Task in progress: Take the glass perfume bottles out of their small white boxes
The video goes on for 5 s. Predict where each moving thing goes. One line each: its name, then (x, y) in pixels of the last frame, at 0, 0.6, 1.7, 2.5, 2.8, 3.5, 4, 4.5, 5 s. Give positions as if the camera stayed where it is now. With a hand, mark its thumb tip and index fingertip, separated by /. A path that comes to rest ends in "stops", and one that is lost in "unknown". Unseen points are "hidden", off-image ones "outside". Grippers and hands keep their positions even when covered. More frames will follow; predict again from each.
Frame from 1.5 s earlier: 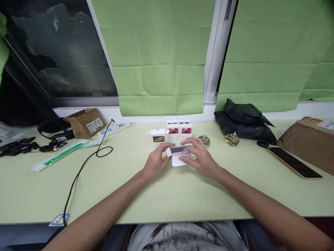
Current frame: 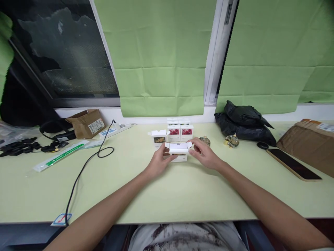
small white perfume box with gold picture: (179, 152) (184, 143) (184, 142) (185, 141) stops
small white perfume box with gold picture: (159, 138) (159, 138) (159, 138) (159, 140) (166, 141) stops
round glass perfume bottle: (205, 141) (205, 141) (205, 141) (205, 141) (205, 141) (205, 141) (207, 135) (182, 153) (181, 157)
left hand: (176, 155)/(174, 146) (172, 149)/(169, 140) (161, 141)/(150, 132) (164, 145)/(149, 132) (166, 146)/(161, 142) (166, 146)/(163, 140) (167, 152)/(154, 133) (182, 165)/(178, 147) (180, 162)/(180, 153)
right hand: (190, 150)/(187, 145) (190, 144)/(190, 140) (189, 142)/(191, 142) (191, 142)/(190, 140) (192, 142)/(190, 140) (204, 135)/(207, 132) (208, 134)/(208, 132) (185, 154)/(181, 149) (182, 158)/(180, 154)

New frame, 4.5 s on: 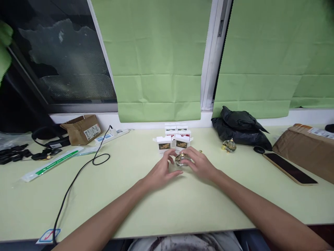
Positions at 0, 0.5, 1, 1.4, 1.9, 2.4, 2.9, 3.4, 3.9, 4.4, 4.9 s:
round glass perfume bottle: (180, 160) (179, 164) (178, 163) (175, 165) (174, 164) (175, 164) (175, 163) (175, 164) (174, 165) (174, 167) (174, 167)
small gold spray nozzle: (204, 157) (204, 157) (204, 157) hidden hidden hidden hidden (186, 151) (183, 155) (182, 158) (182, 158)
left hand: (180, 172)/(176, 152) (178, 168)/(178, 159) (178, 168)/(178, 162) (176, 168)/(173, 163) (176, 168)/(174, 164) (174, 165)/(175, 159) (174, 162)/(175, 158) (176, 166)/(175, 162) (176, 165)/(176, 161) stops
right hand: (183, 160)/(179, 155) (180, 164)/(178, 160) (181, 167)/(177, 158) (198, 146)/(194, 146) (203, 149)/(206, 151) (203, 155)/(203, 158) (197, 158)/(197, 159) (188, 152)/(185, 152) (185, 151)/(184, 152) (184, 154)/(182, 155) (184, 154)/(182, 156)

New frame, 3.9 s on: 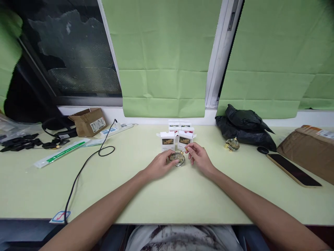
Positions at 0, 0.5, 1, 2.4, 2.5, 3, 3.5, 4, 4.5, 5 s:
right hand: (188, 148)/(187, 148) (187, 150)/(185, 151) (187, 150)/(184, 152) (187, 152)/(185, 148) (187, 152)/(186, 149) (185, 154)/(186, 149) (185, 155)/(184, 154) (184, 155)/(182, 151) (185, 154)/(182, 148) (186, 153)/(182, 151)

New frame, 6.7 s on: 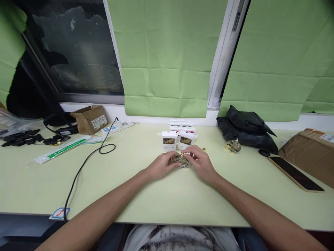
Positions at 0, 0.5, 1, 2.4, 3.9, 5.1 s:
gold perfume bottle cap: (204, 149) (204, 149) (204, 149) (186, 148) (181, 154) (181, 155)
right hand: (187, 155)/(182, 154) (186, 155)/(182, 154) (189, 153)/(184, 153) (191, 151)/(188, 152) (187, 155)/(182, 155) (187, 155)/(182, 156)

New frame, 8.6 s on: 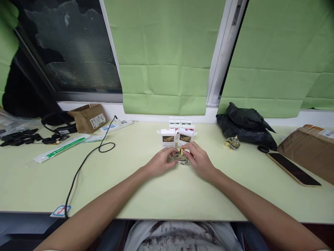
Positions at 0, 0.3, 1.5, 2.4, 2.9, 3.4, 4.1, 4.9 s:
small white perfume box with gold picture: (168, 138) (168, 138) (168, 138) (168, 138) (170, 139) (169, 139) (175, 145) (182, 156)
round glass perfume bottle: (181, 158) (181, 158) (182, 158) (181, 158) (181, 157) (180, 158) (193, 143) (183, 149)
gold perfume bottle cap: (182, 151) (182, 152) (182, 151) (182, 151) (182, 150) (182, 150) (207, 143) (195, 147)
left hand: (177, 161)/(179, 154) (177, 161)/(179, 154) (178, 161)/(179, 153) (169, 152)/(169, 153) (166, 141)/(162, 130) (163, 142)/(166, 138) (163, 148)/(170, 145) (169, 156)/(176, 154)
right hand: (186, 152)/(181, 150) (186, 152)/(181, 150) (187, 152)/(182, 152) (186, 152)/(182, 152) (185, 152)/(182, 147) (182, 157)/(181, 152) (199, 146)/(202, 139) (191, 153)/(190, 145)

